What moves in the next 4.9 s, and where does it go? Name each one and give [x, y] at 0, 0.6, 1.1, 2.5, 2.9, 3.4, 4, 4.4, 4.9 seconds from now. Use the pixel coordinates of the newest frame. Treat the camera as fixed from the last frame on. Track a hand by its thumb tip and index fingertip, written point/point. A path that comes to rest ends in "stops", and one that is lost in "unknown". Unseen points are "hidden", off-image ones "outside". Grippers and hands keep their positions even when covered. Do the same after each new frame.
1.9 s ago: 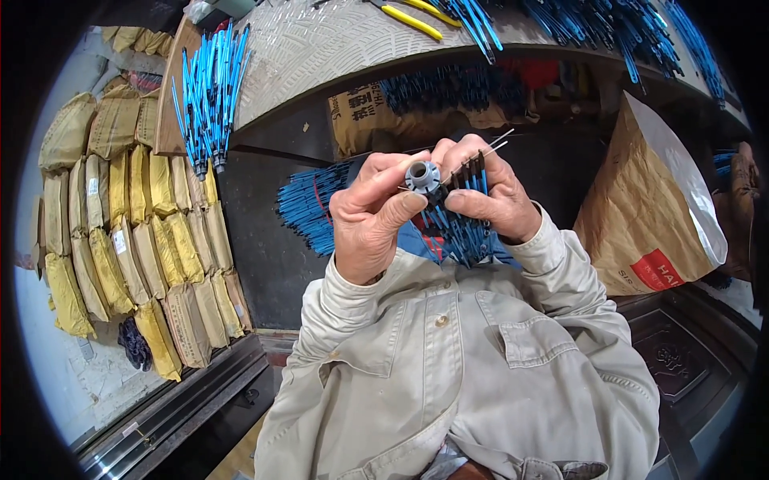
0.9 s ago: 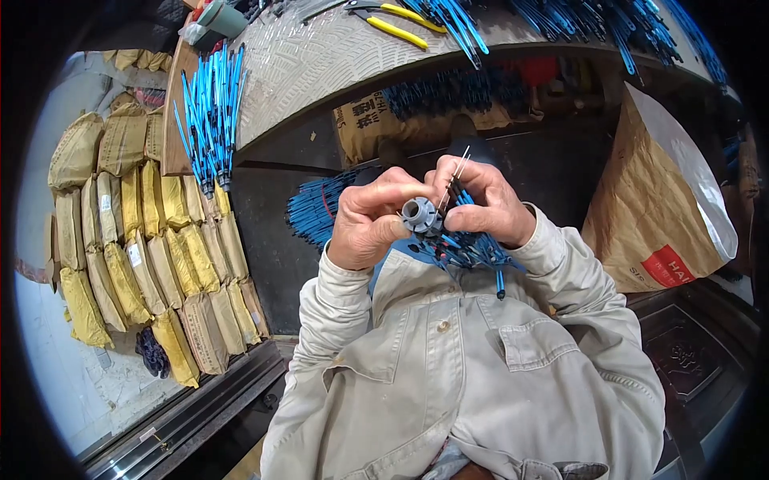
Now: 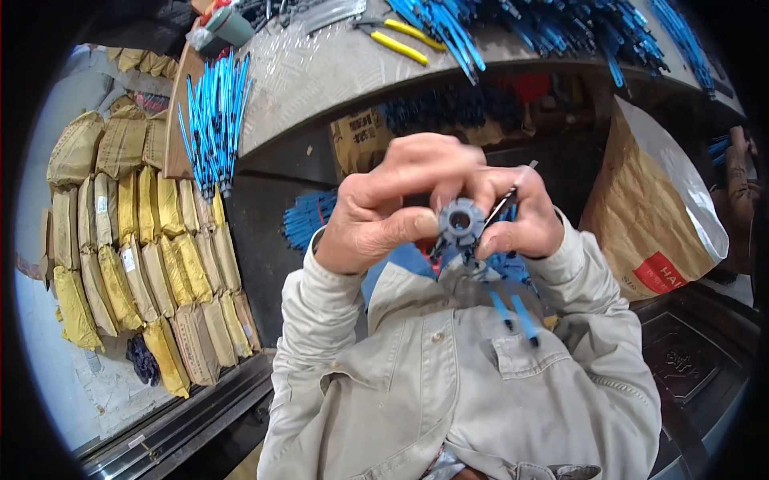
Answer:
blue umbrella rib bundle with gray hub: [464, 230] [443, 185] [435, 181] [411, 182] [401, 185] [403, 173] [417, 148] [415, 158] [402, 183]
left hand: [441, 239]/[463, 191] [442, 191]/[427, 155] [433, 188]/[422, 155] [406, 189]/[402, 156] [398, 191]/[392, 160] [393, 172]/[386, 146] [406, 144]/[406, 119] [415, 164]/[407, 131] [408, 184]/[399, 160]
right hand: [469, 260]/[469, 229] [436, 198]/[455, 182] [438, 196]/[445, 179] [425, 212]/[427, 183] [419, 198]/[421, 177] [423, 179]/[411, 160] [436, 154]/[425, 141] [444, 174]/[423, 134] [437, 192]/[422, 164]

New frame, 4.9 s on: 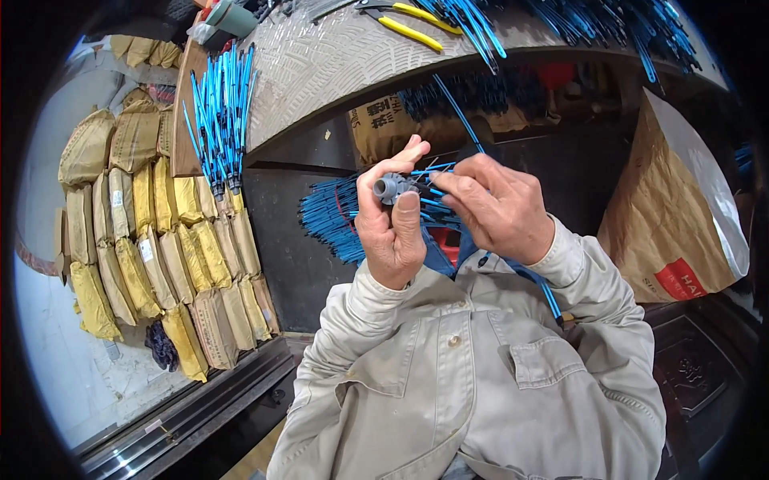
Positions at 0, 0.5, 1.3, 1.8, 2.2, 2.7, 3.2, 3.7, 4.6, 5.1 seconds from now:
blue umbrella rib bundle with gray hub: [411, 190] [407, 202] [422, 218] [432, 225] [445, 237] [471, 234] [383, 210] [287, 291] [347, 277] [338, 271]
yellow-handled cutting pliers: [407, 20] [407, 20] [407, 20] [407, 20] [407, 20] [407, 20] [407, 20] [405, 3] [337, 200] [396, 236]
left hand: [417, 194]/[408, 164] [415, 213]/[407, 179] [433, 237]/[426, 187] [459, 233]/[437, 195] [483, 225]/[455, 210] [495, 227]/[472, 214] [364, 187]/[346, 182] [288, 270]/[271, 270] [376, 269]/[348, 258] [361, 259]/[331, 252]
right hand: [451, 197]/[433, 167] [459, 202]/[441, 191] [463, 215]/[456, 208] [475, 223]/[464, 214] [479, 233]/[476, 224] [496, 233]/[500, 225] [487, 105]/[474, 112] [397, 14]/[413, 1] [360, 264]/[346, 245] [421, 228]/[379, 204]

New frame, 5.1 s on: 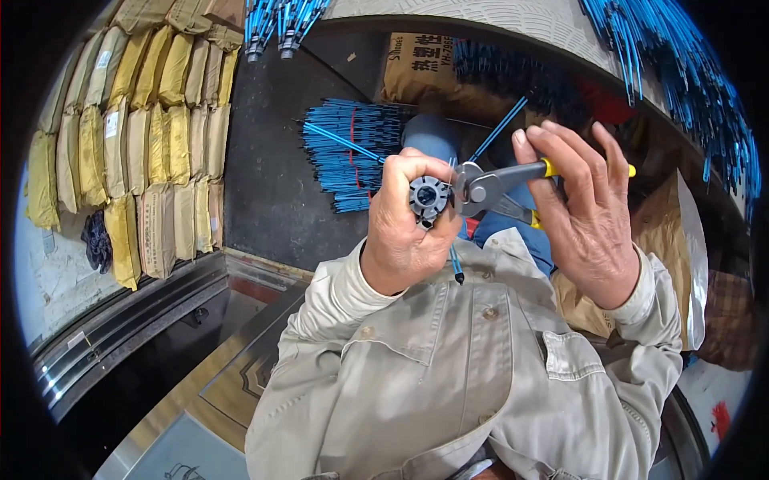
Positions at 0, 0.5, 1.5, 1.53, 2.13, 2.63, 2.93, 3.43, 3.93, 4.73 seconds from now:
blue umbrella rib bundle with gray hub: [429, 199] [438, 191] [422, 183] [419, 182] [412, 172] [431, 208] [437, 231] [444, 220] [443, 206] [436, 195]
yellow-handled cutting pliers: [519, 190] [531, 169] [531, 149] [528, 148] [511, 140] [525, 194] [528, 240] [534, 241] [531, 230] [526, 220]
left hand: [457, 196]/[441, 173] [456, 196]/[444, 165] [448, 191]/[430, 166] [447, 190]/[429, 166] [444, 174]/[418, 153] [463, 220]/[462, 168] [474, 291]/[487, 203] [477, 287]/[489, 207] [483, 274]/[492, 190] [468, 263]/[482, 181]
right hand: [547, 194]/[529, 150] [566, 179]/[549, 145] [519, 110]/[509, 95] [514, 105]/[506, 93] [499, 93]/[499, 90] [549, 246]/[558, 190] [565, 234]/[556, 263] [571, 278]/[537, 231] [562, 249]/[550, 190] [585, 260]/[568, 243]

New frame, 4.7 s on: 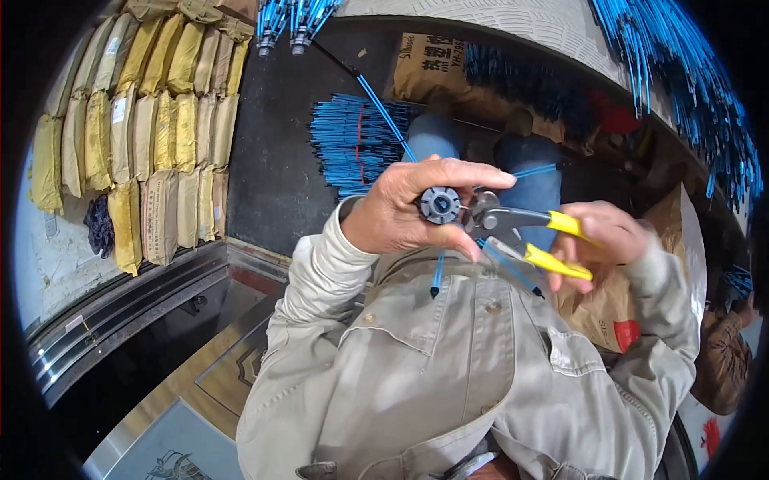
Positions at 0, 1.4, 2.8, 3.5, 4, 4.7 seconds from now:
blue umbrella rib bundle with gray hub: [440, 205] [433, 201] [423, 218] [404, 217] [412, 226] [402, 208]
yellow-handled cutting pliers: [526, 233] [518, 200] [575, 137] [512, 196] [505, 221] [504, 189]
left hand: [466, 273]/[485, 194] [472, 269]/[479, 184] [430, 291]/[456, 143] [451, 216]/[435, 196] [459, 231]/[441, 207] [453, 220]/[437, 199]
right hand: [581, 276]/[565, 257] [551, 196]/[543, 183] [527, 198]/[523, 193] [547, 208]/[533, 181] [558, 224]/[537, 193] [531, 153]/[497, 135]

